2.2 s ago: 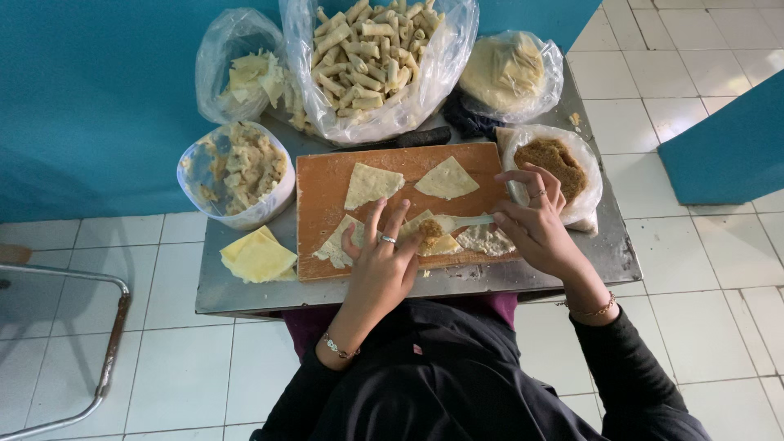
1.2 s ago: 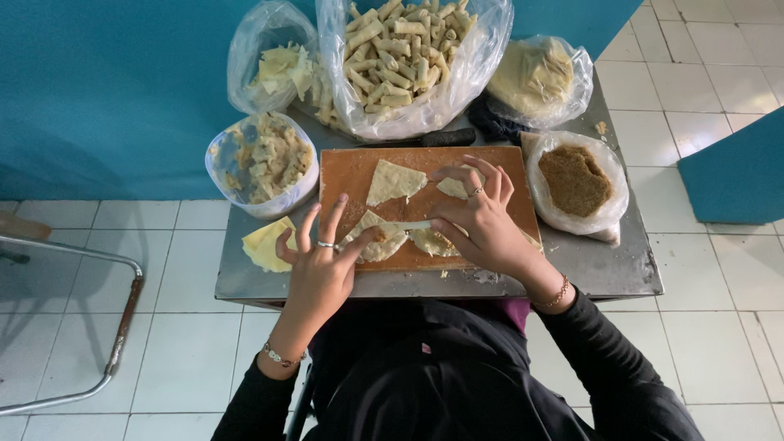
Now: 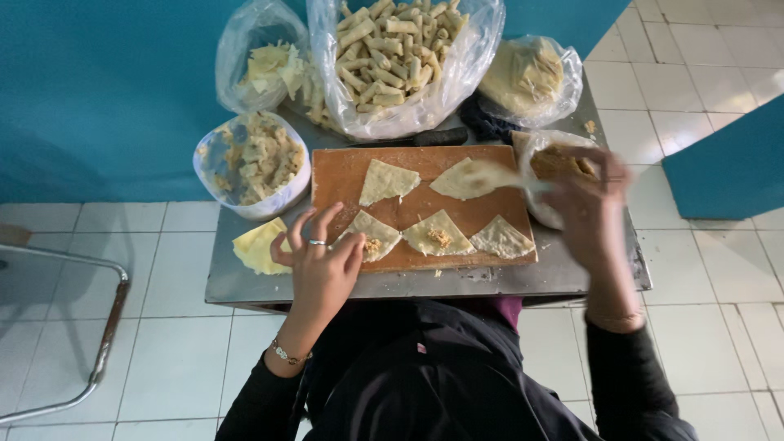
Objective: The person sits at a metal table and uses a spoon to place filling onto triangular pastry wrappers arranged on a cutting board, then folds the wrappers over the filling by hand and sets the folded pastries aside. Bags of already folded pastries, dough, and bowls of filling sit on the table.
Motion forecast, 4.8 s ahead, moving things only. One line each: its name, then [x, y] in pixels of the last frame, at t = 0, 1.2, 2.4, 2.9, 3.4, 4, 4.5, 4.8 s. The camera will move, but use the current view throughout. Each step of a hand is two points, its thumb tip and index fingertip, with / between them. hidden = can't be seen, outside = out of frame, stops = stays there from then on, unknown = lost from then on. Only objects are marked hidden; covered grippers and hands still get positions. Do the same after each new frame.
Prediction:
pale plastic spoon: [505, 178] [581, 188] [526, 231] [530, 228] [498, 191] [411, 166] stops
left hand: [360, 244]/[359, 244] [441, 236]/[444, 223] [476, 256]/[493, 237] [478, 262]/[493, 241] [407, 215]/[421, 195] [370, 201]/[381, 180] [365, 201]/[376, 174] [361, 202]/[373, 175]
right hand: [552, 193]/[545, 188] [628, 192]/[614, 204] [567, 233]/[564, 238] [574, 228]/[570, 238] [543, 194]/[540, 188] [441, 158]/[442, 162] [437, 157]/[437, 159] [434, 156]/[435, 157]

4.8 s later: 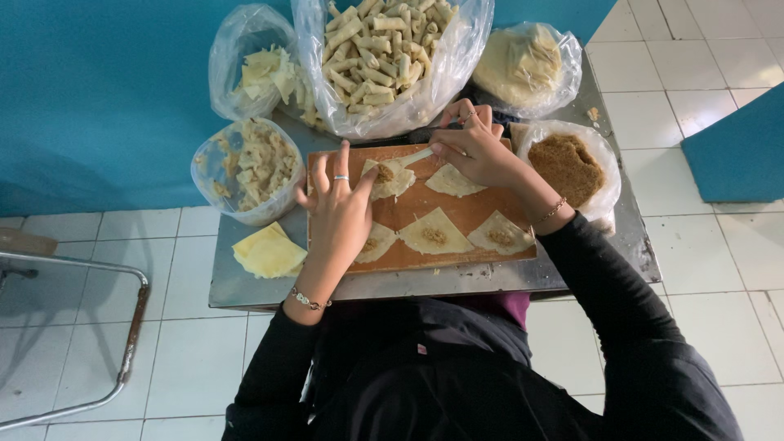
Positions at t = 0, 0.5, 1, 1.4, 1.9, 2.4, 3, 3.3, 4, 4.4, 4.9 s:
pale plastic spoon: [405, 162] [408, 160] [408, 159] [432, 155] [490, 165] [484, 162] [490, 159] [528, 151] [567, 180] stops
left hand: [363, 201]/[373, 174] [360, 199]/[374, 173] [367, 202]/[376, 182] [373, 206]/[384, 184] [431, 203]/[457, 173] [436, 195]/[455, 167] [433, 199]/[453, 174] [446, 192]/[449, 183] [403, 231]/[394, 224] [409, 237]/[405, 229] [411, 236]/[420, 220]
right hand: [434, 152]/[435, 153] [434, 151]/[438, 157] [435, 148]/[439, 156] [464, 148]/[467, 151] [526, 164]/[526, 169] [516, 162]/[515, 169] [529, 158]/[525, 163] [574, 153]/[564, 154] [540, 202]/[557, 187] [460, 251]/[474, 236] [453, 244]/[460, 236]

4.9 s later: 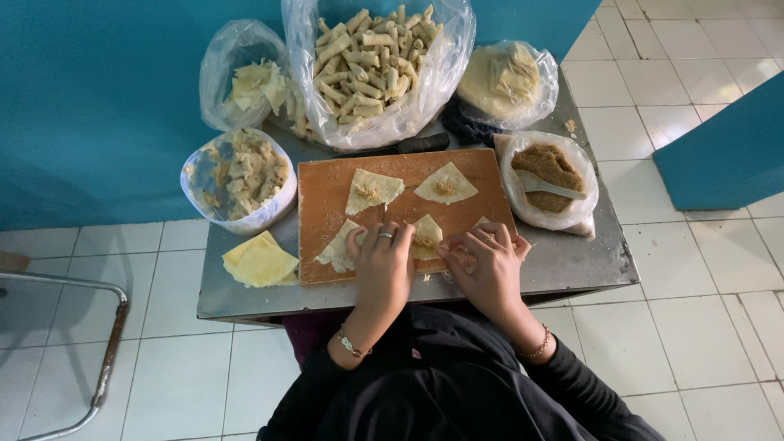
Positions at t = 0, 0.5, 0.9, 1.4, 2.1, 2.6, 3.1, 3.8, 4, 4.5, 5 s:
left hand: [401, 245]/[409, 228] [424, 243]/[436, 216] [412, 256]/[433, 224] [415, 251]/[422, 237] [413, 251]/[420, 240] [423, 261]/[426, 246] [420, 253]/[423, 244] [424, 243]/[414, 242] [425, 242]/[418, 236] [416, 249]/[413, 249] [427, 247]/[419, 242]
right hand: [442, 252]/[449, 244] [444, 250]/[449, 234] [435, 247]/[443, 219] [447, 253]/[442, 220] [444, 257]/[441, 229] [433, 262]/[439, 228] [434, 259]/[439, 230] [436, 246]/[437, 239] [434, 248]/[434, 239] [438, 246]/[437, 239] [428, 250]/[431, 237]

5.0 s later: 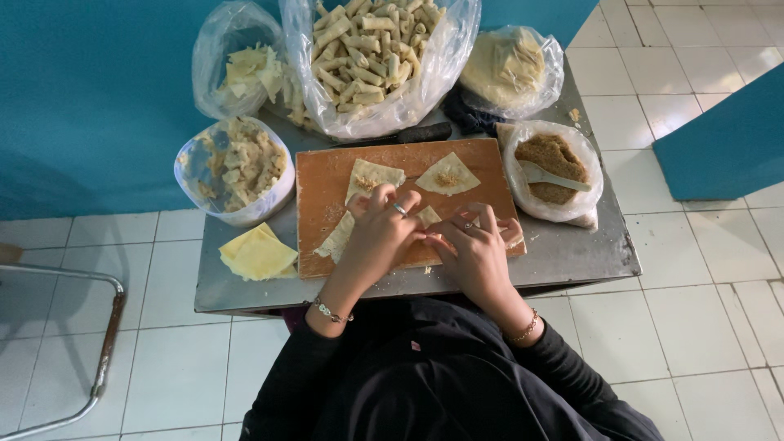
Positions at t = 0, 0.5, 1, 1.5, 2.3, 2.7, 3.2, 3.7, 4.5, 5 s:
triangular pastry wrapper: [428, 220] [425, 219] [428, 216] [428, 213] [426, 200] [421, 197] [383, 22] hidden hidden hidden
left hand: [427, 238]/[419, 233] [414, 234]/[416, 231] [419, 232]/[417, 224] [414, 238]/[420, 218] [415, 207]/[421, 180] [371, 222]/[376, 196] [363, 223]/[365, 202] [444, 236]/[437, 226] [471, 231]/[468, 226] [485, 239]/[493, 217]
right hand: [428, 241]/[431, 229] [430, 234]/[429, 226] [431, 235]/[428, 224] [446, 238]/[431, 219] [441, 217]/[432, 193] [433, 203]/[425, 183] [395, 83]/[407, 11] [514, 193]/[515, 171] [511, 237]/[516, 236] [504, 236]/[510, 209]

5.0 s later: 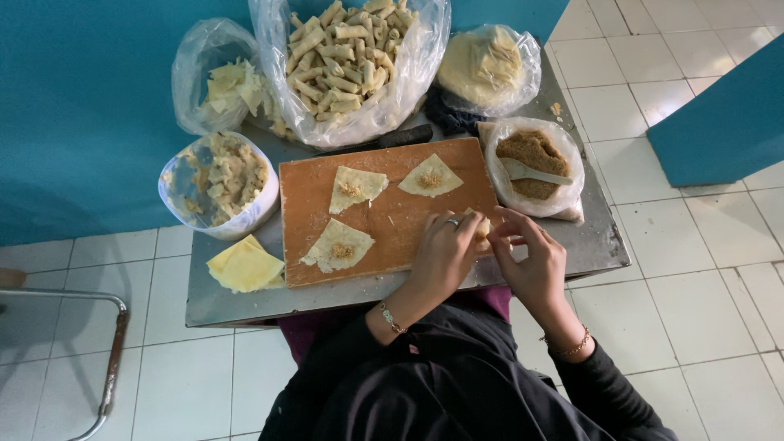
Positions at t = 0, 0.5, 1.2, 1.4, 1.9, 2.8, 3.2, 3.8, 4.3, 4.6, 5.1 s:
triangular pastry wrapper: [483, 230] [474, 224] [473, 224] [474, 224] [473, 224] [475, 220] stops
left hand: [476, 238]/[482, 215] [467, 244]/[484, 217] [472, 255]/[468, 236] [467, 254]/[467, 236] [471, 234]/[463, 234] [465, 227]/[466, 218] [467, 232]/[470, 214] [459, 240]/[457, 231] [464, 237]/[458, 226] [460, 235]/[457, 230] [466, 231]/[456, 225]
right hand: [495, 233]/[498, 207] [484, 243]/[486, 205] [484, 251]/[483, 204] [486, 242]/[481, 206] [484, 239]/[480, 219] [479, 226]/[478, 215] [483, 225]/[475, 190] [478, 243]/[475, 229] [479, 236]/[479, 222] [484, 234]/[477, 223] [476, 234]/[476, 222]

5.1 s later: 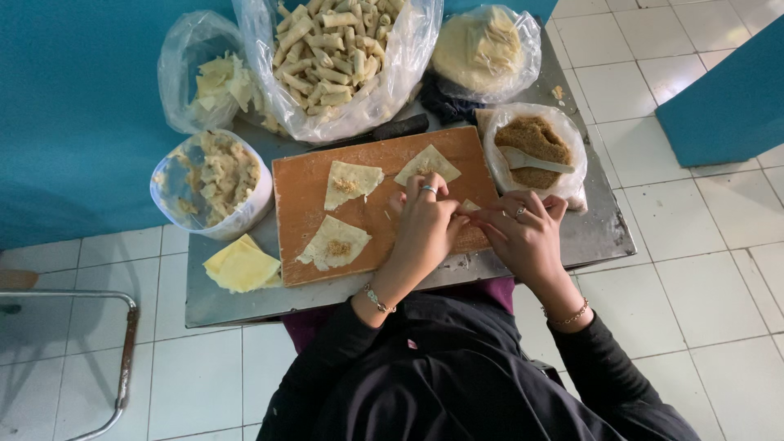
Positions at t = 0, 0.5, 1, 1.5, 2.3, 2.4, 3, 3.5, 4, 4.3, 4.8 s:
triangular pastry wrapper: [468, 209] [468, 208] [470, 203] [465, 196] [430, 222] [420, 226] [214, 254] [241, 242] [258, 232] [306, 230] [306, 233]
left hand: [467, 222]/[457, 216] [452, 223]/[458, 220] [453, 220]/[455, 215] [447, 219]/[460, 193] [431, 241]/[425, 216] [429, 238]/[424, 223] [227, 251]/[204, 245] [253, 241]/[233, 232] [269, 236]/[251, 231] [319, 238]/[300, 224] [324, 241]/[306, 227]
right hand: [477, 224]/[478, 212] [475, 223]/[476, 208] [488, 216]/[472, 195] [490, 213]/[473, 190] [448, 230]/[446, 198] [436, 233]/[434, 201] [295, 195]/[267, 179] [297, 195]/[268, 184] [314, 196]/[278, 174] [358, 231]/[342, 218] [362, 239]/[343, 235]

